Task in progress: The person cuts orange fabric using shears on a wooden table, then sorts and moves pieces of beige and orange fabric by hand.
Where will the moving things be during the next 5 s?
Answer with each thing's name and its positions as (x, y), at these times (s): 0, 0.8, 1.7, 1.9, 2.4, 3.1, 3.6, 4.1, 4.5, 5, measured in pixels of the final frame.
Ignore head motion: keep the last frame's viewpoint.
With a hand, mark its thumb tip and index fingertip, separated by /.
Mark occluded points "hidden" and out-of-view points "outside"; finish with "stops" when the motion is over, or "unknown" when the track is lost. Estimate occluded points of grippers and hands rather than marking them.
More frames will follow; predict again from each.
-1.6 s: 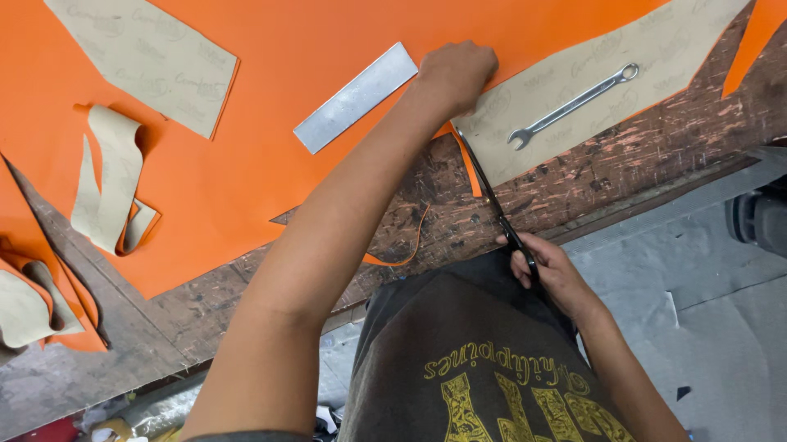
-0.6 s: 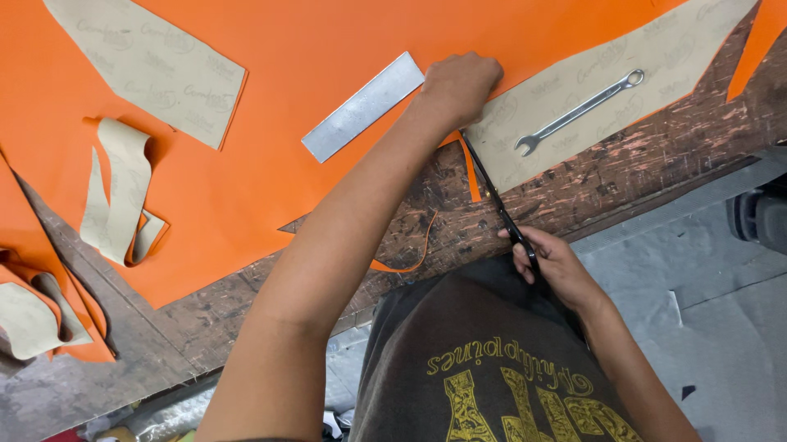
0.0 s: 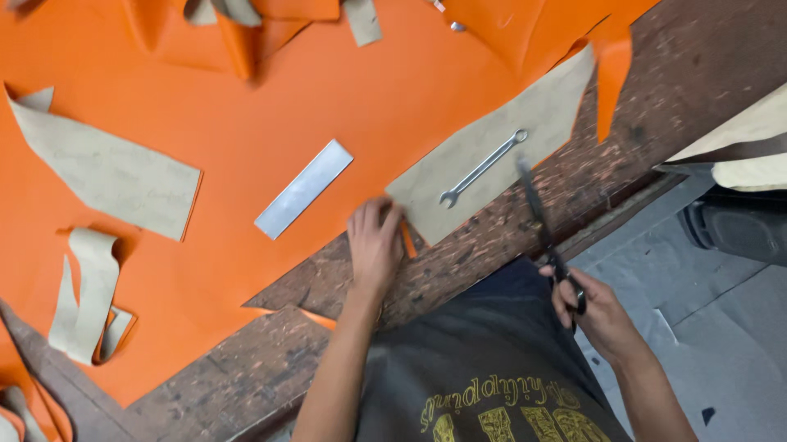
black tailor's shears: (547, 243) (689, 36) hidden hidden hidden hidden hidden hidden hidden (664, 42)
flat rectangular metal bar: (304, 189) (304, 189) (304, 189) (304, 189) (304, 189) (304, 189) (304, 189) (290, 166) (270, 106) (270, 106)
tapered beige fabric panel: (492, 160) (507, 145) (472, 139) (378, 137) (116, 180) (50, 100) (70, 87) stops
tapered beige fabric panel: (108, 169) (108, 169) (108, 169) (108, 169) (108, 169) (35, 147) outside hidden hidden hidden
folded beige and orange fabric band: (89, 297) (89, 297) (89, 297) (89, 297) (89, 297) (89, 297) (89, 297) (49, 215) (37, 209) (37, 209)
left hand: (396, 228)/(400, 208) (515, 156)/(495, 107) (436, 199)/(410, 159) (354, 208)/(317, 175) (139, 224)/(86, 230) (150, 152)/(84, 140) (94, 176)/(19, 172) (77, 207)/(31, 202) (248, 255)/(213, 238) (296, 295)/(289, 284)
right hand: (563, 291)/(543, 271) (680, 95)/(694, 68) (516, 62)/(513, 50) (405, 32)/(396, 11) outside (122, 127)/(129, 90) (238, 138)/(226, 103) (306, 174)/(296, 146) (352, 196)/(345, 170) (561, 150)/(561, 142)

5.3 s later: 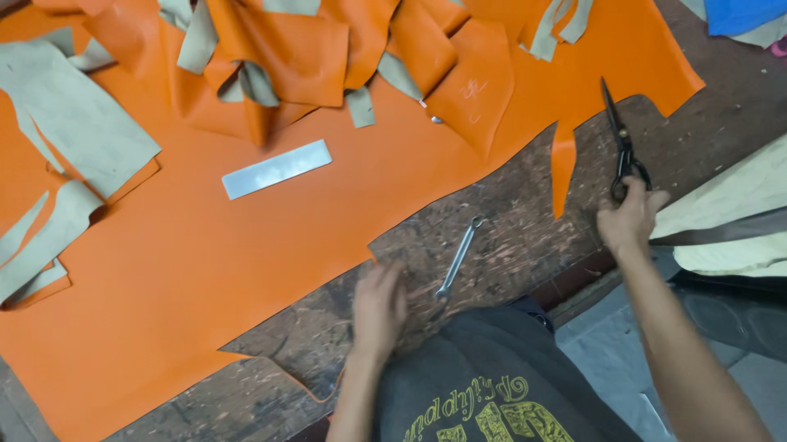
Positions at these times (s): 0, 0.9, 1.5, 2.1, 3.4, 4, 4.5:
black tailor's shears: (623, 145) (678, 145) outside (743, 12) (712, 21) (675, 42) (652, 57)
angular orange fabric offcut: (563, 166) (563, 166) (563, 166) (563, 166) (582, 119) (568, 128) (555, 134)
left hand: (400, 283)/(402, 267) (553, 200)/(545, 188) (698, 132)/(701, 101) (710, 119)/(705, 91) stops
right hand: (600, 203)/(621, 181) (674, 188)/(654, 186) outside (777, 11)/(762, 19) (745, 18)/(725, 29) (700, 34)/(678, 50) (674, 50)/(659, 66)

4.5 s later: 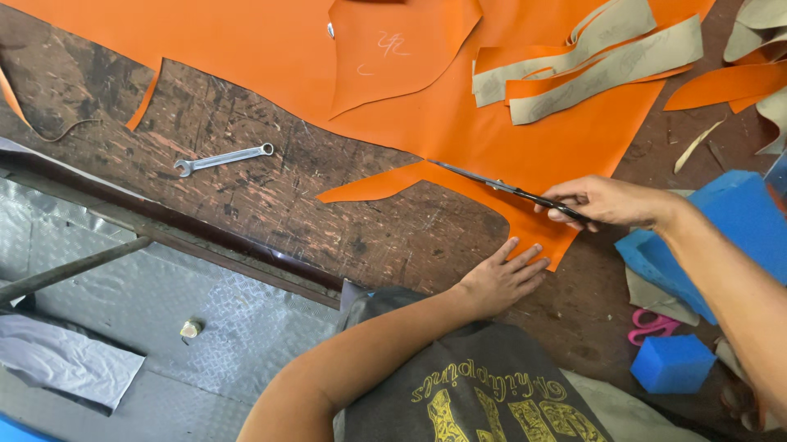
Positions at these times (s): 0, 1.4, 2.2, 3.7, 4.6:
black tailor's shears: (523, 194) (414, 233) (247, 97) (175, 67) (106, 43)
angular orange fabric offcut: (455, 184) (190, 260) (237, 227) stops
narrow orange fabric strip: (144, 101) (144, 101) (157, 78) (121, 66) (104, 84)
left hand: (517, 296)/(541, 276) (163, 288)/(160, 272) (146, 116)/(143, 99) (134, 124)/(136, 120) (113, 159)/(120, 153)
right hand: (552, 215)/(538, 216) (433, 256)/(425, 254) (262, 113)/(271, 125) (186, 77)/(197, 89) (112, 55)/(128, 68)

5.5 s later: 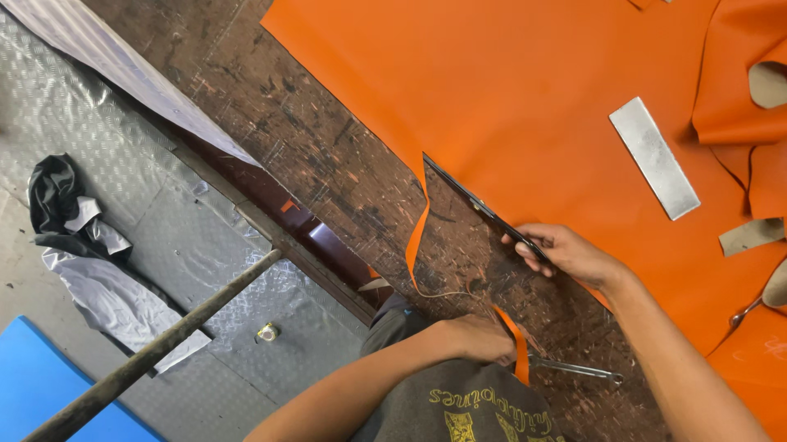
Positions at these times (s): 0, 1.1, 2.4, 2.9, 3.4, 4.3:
black tailor's shears: (494, 217) (467, 190) (453, 136) (490, 174) (525, 210) (525, 210)
silver combination wrench: (574, 370) (574, 370) hidden hidden hidden (596, 432)
curled orange strip with thin tail: (416, 243) (416, 268) (331, 297) (264, 362) (264, 362) hidden
left hand: (497, 364)/(493, 358) (417, 216)/(414, 214) (304, 304)/(301, 299) (298, 241)/(291, 218) (443, 223)/(446, 184) (438, 212)/(438, 184)
right hand: (518, 246)/(506, 247) (493, 212)/(478, 220) (456, 165)/(451, 171) unknown

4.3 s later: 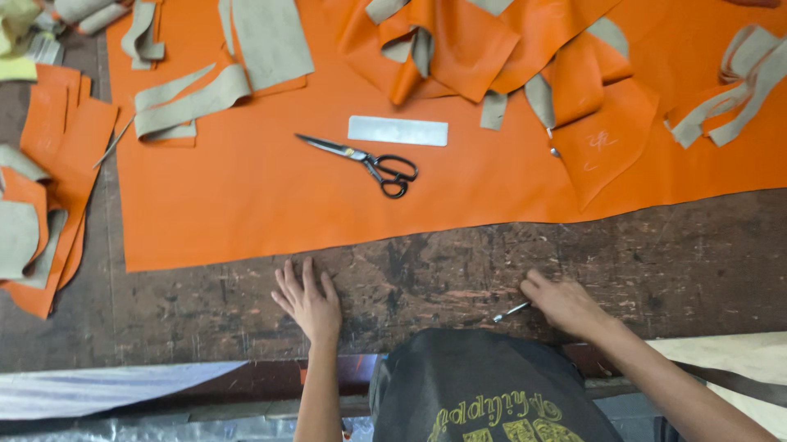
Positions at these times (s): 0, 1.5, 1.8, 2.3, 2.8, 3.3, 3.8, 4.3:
silver combination wrench: (521, 307) (596, 186) (596, 186) (596, 186) (596, 186) hidden hidden hidden
large orange fabric sheet: (473, 153) (447, 165) (459, 197) (464, 199) (447, 187) stops
bunch of wide beige fabric strips: hidden outside outside outside outside outside (161, 5) (188, 17)
left hand: (325, 275)/(308, 259) (257, 256)/(260, 260) (263, 294)/(269, 297) (273, 308)/(280, 316) (274, 331)/(256, 329) (131, 152)/(76, 132) outside outside
right hand: (543, 302)/(531, 291) (687, 209)/(692, 213) (711, 243)/(717, 244) (690, 249)/(695, 252) unknown

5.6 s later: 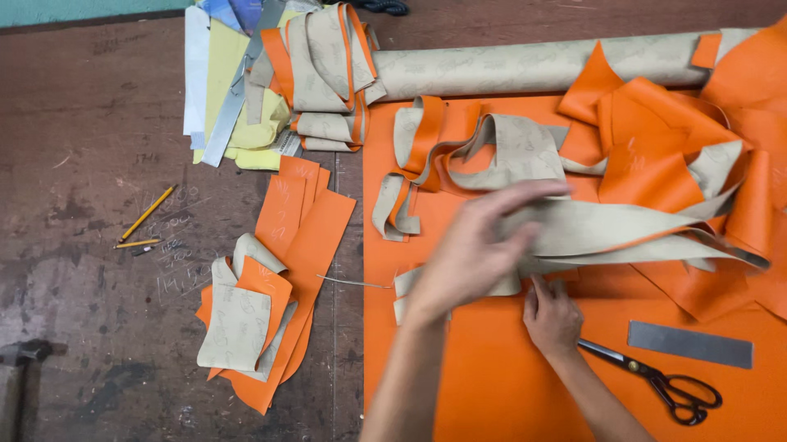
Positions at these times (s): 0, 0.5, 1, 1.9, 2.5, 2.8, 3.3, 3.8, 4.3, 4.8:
bunch of wide beige fabric strips: (603, 231) (293, 357) (310, 369) (326, 330) (329, 329) (333, 334) (330, 331) (333, 320) (325, 335) (197, 288)
bunch of narrow orange and beige strips: (418, 160) (418, 160) (403, 165) (394, 153) (398, 72) (399, 37) outside (189, 121) (119, 137) (139, 140)
left hand: (534, 234)/(566, 191) (291, 372)/(297, 329) (275, 399)/(274, 366) (295, 360)/(297, 328) (295, 360)/(295, 330) (296, 361)/(298, 338) (296, 360)/(299, 340) (299, 368)/(297, 341) (292, 380)/(286, 360) (172, 295)/(155, 273)
right hand: (532, 293)/(535, 273) (522, 250)/(527, 234) (458, 180)/(461, 133) (432, 185)/(401, 148) unknown

